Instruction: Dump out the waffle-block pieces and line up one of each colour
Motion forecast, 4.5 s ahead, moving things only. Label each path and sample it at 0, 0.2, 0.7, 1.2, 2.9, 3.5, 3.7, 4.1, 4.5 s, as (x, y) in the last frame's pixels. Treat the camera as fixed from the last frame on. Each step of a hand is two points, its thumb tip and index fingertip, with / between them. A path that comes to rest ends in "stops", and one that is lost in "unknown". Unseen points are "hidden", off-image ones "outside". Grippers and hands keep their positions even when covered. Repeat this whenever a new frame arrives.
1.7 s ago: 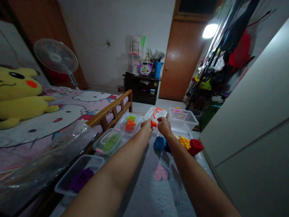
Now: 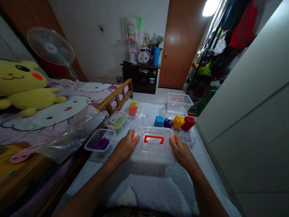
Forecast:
clear box with orange latches: (154, 148) (153, 149) (153, 151) (152, 152) (146, 151) (145, 152) (147, 152) (150, 152) (151, 152)
clear lid with orange handle: (154, 144) (153, 146) (153, 147) (152, 148) (190, 149) (185, 149) stops
left hand: (139, 135)/(138, 134) (138, 136)/(139, 136) (136, 136)/(139, 135) (131, 138)/(135, 138) (129, 144)/(132, 140) (127, 145)/(129, 140) (129, 145)/(132, 140) (125, 139)/(130, 138) (140, 123)/(139, 116)
right hand: (171, 138)/(168, 137) (171, 140)/(168, 142) (173, 141)/(168, 144) (178, 143)/(172, 150) (197, 145)/(195, 146) (193, 148)/(190, 148) (189, 148)/(186, 147) (180, 140)/(176, 138) (176, 142)/(173, 140)

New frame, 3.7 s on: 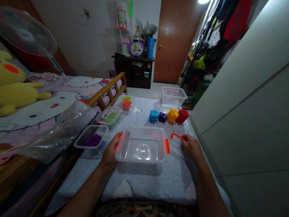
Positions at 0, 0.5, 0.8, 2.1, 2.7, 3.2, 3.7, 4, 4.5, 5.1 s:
stack of light blue waffle blocks: (154, 115) (154, 115) (154, 115) (156, 114) (151, 128) (151, 150) (155, 150) stops
left hand: (123, 140)/(126, 135) (118, 135)/(124, 133) (133, 118)/(132, 110) (153, 120)/(155, 114) (146, 135)/(155, 125) (147, 157)/(152, 148) (152, 158)/(156, 146) (148, 159)/(155, 143) (149, 161)/(157, 144) (151, 161)/(157, 144)
right hand: (183, 140)/(180, 139) (174, 132)/(171, 131) (170, 135)/(167, 133) (171, 134)/(168, 132) (170, 133)/(168, 132) (170, 134)/(168, 133) (169, 134)/(168, 133) (170, 134)/(168, 133) (176, 134)/(174, 132) (176, 135)/(173, 132)

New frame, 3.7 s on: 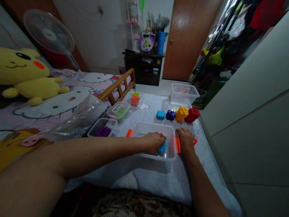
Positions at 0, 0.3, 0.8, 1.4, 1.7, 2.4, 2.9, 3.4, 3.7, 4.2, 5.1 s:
stack of light blue waffle blocks: (161, 115) (161, 115) (161, 115) (161, 115) (161, 115) (162, 115) (161, 110) (152, 139) (150, 145) (149, 146) (145, 144)
left hand: (158, 155)/(163, 143) (154, 156)/(161, 141) (155, 157)/(164, 142) (156, 158)/(164, 142) (158, 132)/(159, 127) (159, 121)/(162, 114) (158, 115)/(160, 110) (146, 146)/(153, 138) (146, 151)/(151, 142) (146, 152)/(153, 141) (146, 137)/(153, 128)
right hand: (177, 133)/(175, 132) (177, 132)/(176, 131) (184, 134)/(182, 131) (184, 134)/(181, 131) (183, 134)/(181, 130) (182, 135)/(180, 132) (182, 135)/(180, 132) (182, 134)/(180, 132) (182, 134)/(181, 132) (182, 134)/(180, 132) (188, 139)/(187, 137)

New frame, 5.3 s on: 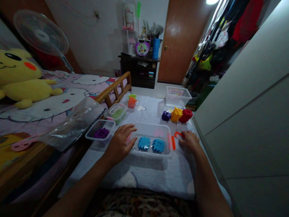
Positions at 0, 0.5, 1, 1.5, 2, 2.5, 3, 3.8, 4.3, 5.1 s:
clear lid with orange handle: (180, 140) (181, 139) (189, 139) (165, 130) (149, 133) (149, 133) stops
stack of light blue waffle blocks: (158, 145) (158, 145) (158, 145) hidden hidden hidden hidden (158, 140) stops
left hand: (135, 137)/(137, 131) (130, 138)/(135, 135) (130, 138)/(133, 136) (129, 132)/(133, 130) (124, 130)/(129, 128) (129, 130)/(128, 127) (132, 130)/(129, 126) (133, 132)/(130, 123) (134, 132)/(132, 122) (135, 133)/(135, 123)
right hand: (181, 140)/(181, 136) (182, 139)/(181, 136) (192, 136)/(192, 136) (168, 128)/(167, 128) (153, 131)/(150, 131) (152, 132)/(148, 129) (152, 132)/(148, 129) (169, 136)/(169, 129) (169, 136)/(171, 125) (165, 137)/(169, 124)

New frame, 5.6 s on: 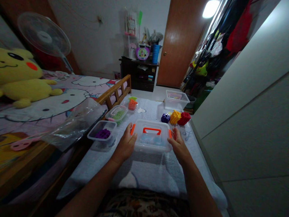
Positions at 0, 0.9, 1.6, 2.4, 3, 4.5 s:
clear box with orange latches: (152, 139) (152, 139) (145, 118) (148, 105) (149, 104) (149, 103)
clear lid with orange handle: (152, 134) (152, 134) (145, 113) (148, 100) (149, 100) (150, 99)
left hand: (136, 133)/(133, 123) (136, 137)/(136, 136) (138, 122)/(135, 122) (150, 106)/(146, 109) (151, 106)/(148, 108) (156, 108)/(154, 102)
right hand: (168, 137)/(173, 125) (169, 131)/(168, 129) (160, 130)/(160, 127) (158, 134)/(156, 132) stops

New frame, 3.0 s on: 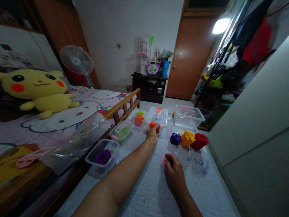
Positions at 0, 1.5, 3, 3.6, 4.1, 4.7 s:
large clear tub with label: (188, 116) (188, 116) (190, 115) (195, 115) (165, 160) (163, 161)
left hand: (159, 123)/(156, 126) (164, 126)/(163, 120) (181, 118)/(180, 111) (174, 132)/(173, 122) (140, 177)/(142, 167) (138, 164)/(137, 152)
right hand: (167, 160)/(164, 157) (168, 162)/(164, 158) (200, 121)/(200, 118) unknown

